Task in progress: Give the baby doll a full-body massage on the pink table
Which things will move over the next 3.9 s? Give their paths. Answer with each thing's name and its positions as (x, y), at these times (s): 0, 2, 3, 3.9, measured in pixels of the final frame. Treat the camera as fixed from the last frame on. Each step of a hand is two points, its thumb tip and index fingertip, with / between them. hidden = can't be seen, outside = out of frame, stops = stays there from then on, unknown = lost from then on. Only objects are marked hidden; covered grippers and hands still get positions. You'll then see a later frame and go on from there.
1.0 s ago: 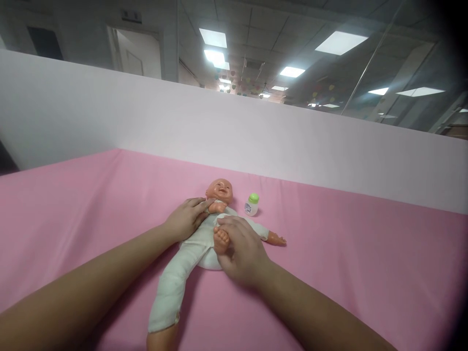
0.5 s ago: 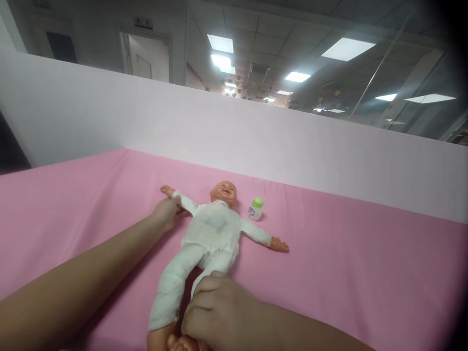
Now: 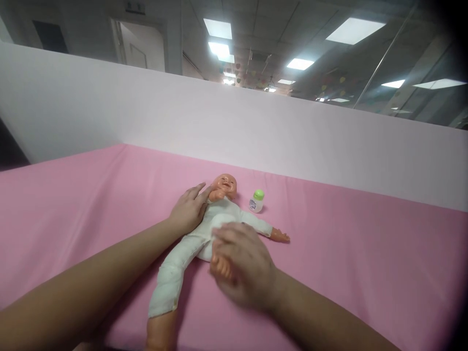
left hand: (205, 203)/(211, 187) (186, 190)/(183, 192) (203, 204)/(208, 195) (195, 199)/(196, 194)
right hand: (218, 267)/(214, 255) (197, 309)/(196, 289) (226, 240)/(222, 230) (224, 238)/(231, 235)

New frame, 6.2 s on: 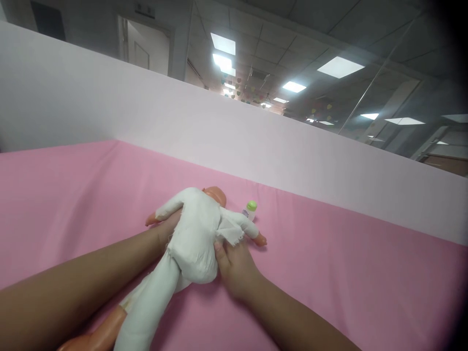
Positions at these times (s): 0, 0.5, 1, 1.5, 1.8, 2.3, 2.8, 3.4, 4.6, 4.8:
baby doll in white outfit: (197, 232) (203, 228) (207, 220) (215, 222) (216, 222) (217, 222) (217, 222) (217, 225) (216, 231) (214, 235)
right hand: (215, 244)/(212, 224) (219, 238)/(217, 226) (225, 234)/(231, 217) (215, 245)/(230, 215) (210, 251)/(231, 216) (223, 260)/(231, 215) (221, 246)/(221, 231) (225, 246)/(218, 239) (222, 246)/(218, 231) (218, 251)/(214, 239)

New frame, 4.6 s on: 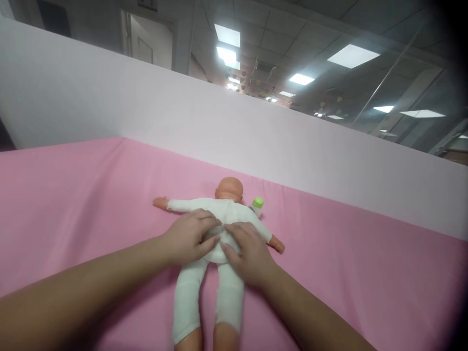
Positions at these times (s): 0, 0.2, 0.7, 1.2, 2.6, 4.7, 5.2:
baby doll in white outfit: (221, 228) (219, 232) (219, 236) (217, 239) (216, 238) (216, 234) (220, 250)
left hand: (216, 238)/(223, 230) (215, 245)/(222, 238) (216, 242)/(222, 234) (219, 240)/(224, 230) (217, 242)/(223, 213) (222, 220)/(220, 221) (231, 258)/(244, 240)
right hand: (227, 244)/(223, 228) (223, 248)/(219, 236) (224, 250)/(219, 233) (223, 250)/(221, 229) (222, 247)/(228, 215) (237, 219)/(230, 235) (252, 223)/(216, 225)

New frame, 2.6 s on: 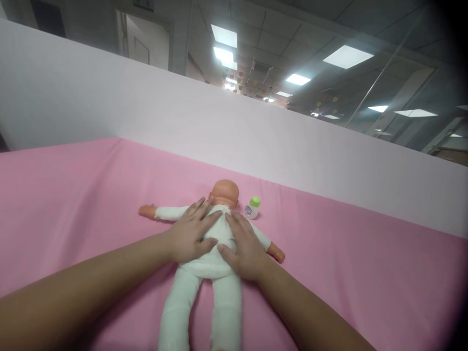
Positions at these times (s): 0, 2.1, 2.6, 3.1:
baby doll in white outfit: (214, 238) (214, 234) (218, 249) (218, 252)
left hand: (215, 241)/(221, 212) (220, 220)/(218, 221) (227, 257)/(241, 239) (213, 237)/(223, 226)
right hand: (220, 246)/(226, 215) (235, 219)/(228, 234) (249, 222)/(213, 225) (232, 248)/(217, 232)

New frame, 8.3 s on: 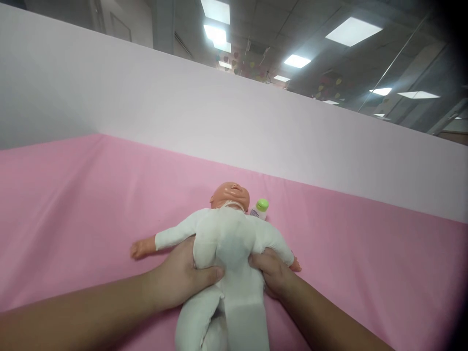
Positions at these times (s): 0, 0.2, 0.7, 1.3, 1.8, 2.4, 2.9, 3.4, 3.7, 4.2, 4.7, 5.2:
baby doll in white outfit: (230, 253) (231, 252) (224, 232) (225, 234) (221, 230) (223, 234) (218, 250) (218, 246) (218, 246) (218, 246) (219, 246) (220, 253)
left hand: (226, 273)/(231, 242) (228, 267)/(234, 240) (210, 235)/(201, 211) (203, 301)/(217, 230) (190, 276)/(212, 221) (209, 292)/(217, 236) (210, 222)/(208, 222) (231, 187)/(225, 178) (228, 189)/(222, 180) (220, 186)/(218, 179) (226, 188)/(222, 182) (220, 188)/(220, 183)
right hand: (250, 264)/(234, 253) (247, 256)/(232, 248) (244, 235)/(250, 245) (242, 284)/(236, 226) (247, 287)/(235, 227) (230, 286)/(231, 239) (245, 225)/(243, 218) (229, 186)/(231, 179) (229, 188)/(234, 181) (235, 193)/(237, 184) (233, 188)/(236, 186) (234, 193)/(236, 185)

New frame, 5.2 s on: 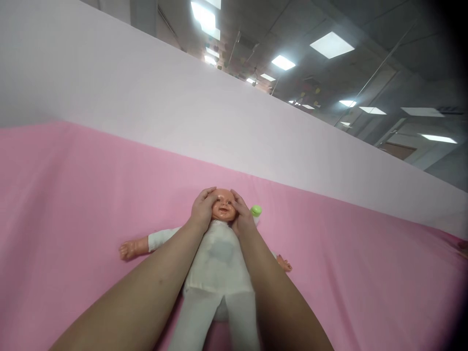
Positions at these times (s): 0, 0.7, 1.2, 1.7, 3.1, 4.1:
baby doll in white outfit: (219, 258) (212, 256) (212, 258) (211, 253) (214, 255) (211, 252)

